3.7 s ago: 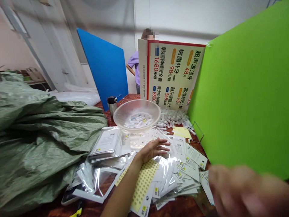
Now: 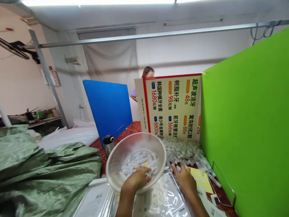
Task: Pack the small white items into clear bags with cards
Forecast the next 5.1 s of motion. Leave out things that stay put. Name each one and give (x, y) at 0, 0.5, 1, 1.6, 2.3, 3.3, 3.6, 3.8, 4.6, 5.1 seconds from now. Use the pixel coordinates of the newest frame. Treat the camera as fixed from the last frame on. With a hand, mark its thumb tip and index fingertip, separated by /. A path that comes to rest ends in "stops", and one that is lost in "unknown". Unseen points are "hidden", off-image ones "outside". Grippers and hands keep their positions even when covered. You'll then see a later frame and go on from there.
clear bag with printed card: hidden hidden hidden (172, 191) (181, 203) (180, 154) (168, 161) (158, 157) (163, 188) (164, 186)
bunch of small white tubes: hidden (180, 170) (182, 169) (185, 158) (203, 155) (199, 152) (187, 156) (188, 156) (185, 167) (188, 167)
left hand: (149, 179)/(152, 171) (145, 181)/(150, 174) (138, 180)/(141, 178) (157, 162)/(162, 160) outside/(177, 180) (184, 173)/(169, 140) (167, 155)/(168, 155) (157, 151)/(159, 153) (167, 178)/(169, 177) (169, 177)/(165, 175)
right hand: (174, 165)/(178, 171) (180, 172)/(180, 172) (178, 161)/(179, 165) (174, 163)/(172, 157) (192, 154)/(195, 158) (189, 148)/(188, 152) (178, 156)/(176, 159) (179, 153)/(177, 155) (180, 163)/(170, 157) (180, 159)/(171, 156)

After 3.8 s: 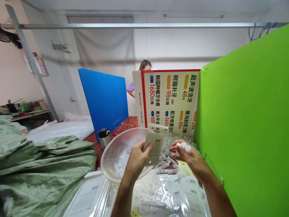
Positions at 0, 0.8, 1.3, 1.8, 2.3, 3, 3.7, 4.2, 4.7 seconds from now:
clear bag with printed card: (154, 149) (160, 178) (160, 176) (158, 174) (158, 178) (155, 189) (154, 189) (154, 186) (154, 183)
bunch of small white tubes: (184, 148) (181, 158) (184, 158) (186, 148) (178, 160) (177, 166) (175, 165) (170, 164) (167, 162)
left hand: (154, 143)/(156, 145) (165, 168)/(166, 167) (166, 167)/(162, 166) (165, 165)/(162, 164) (164, 168)/(162, 167) (163, 159)/(169, 159) (163, 160)/(167, 157) (162, 169)/(166, 153) (163, 164)/(166, 157)
right hand: (176, 145)/(173, 147) (176, 154)/(167, 149) (176, 151)/(168, 148) (183, 145)/(176, 140) (182, 155)/(166, 146) (167, 160)/(159, 151) (171, 155)/(159, 151) (171, 157)/(158, 149) (168, 155)/(158, 144)

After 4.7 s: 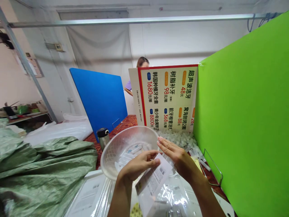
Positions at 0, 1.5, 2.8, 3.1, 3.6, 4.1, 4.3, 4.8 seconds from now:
clear bag with printed card: (154, 180) (159, 159) (170, 152) (169, 161) (169, 166) (167, 167) (169, 168) (172, 178)
bunch of small white tubes: (166, 159) (161, 145) (167, 139) (169, 148) (170, 156) (168, 166) (171, 167) (172, 175)
left hand: (162, 161)/(165, 154) (164, 147)/(162, 137) (160, 136)/(158, 133) (162, 139)/(161, 137) (164, 141)/(162, 139) (167, 143)/(164, 139) (168, 144)/(165, 140) (165, 144)/(165, 147)
right hand: (167, 152)/(156, 142) (175, 155)/(160, 135) (171, 143)/(166, 140) (176, 139)/(171, 131) (176, 143)/(177, 147) (178, 143)/(177, 151) (178, 143)/(172, 143) (169, 152)/(167, 163)

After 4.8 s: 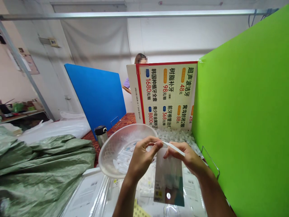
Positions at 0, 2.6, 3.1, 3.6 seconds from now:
clear bag with printed card: (169, 175) (189, 203) hidden hidden
bunch of small white tubes: (169, 172) (188, 201) outside hidden

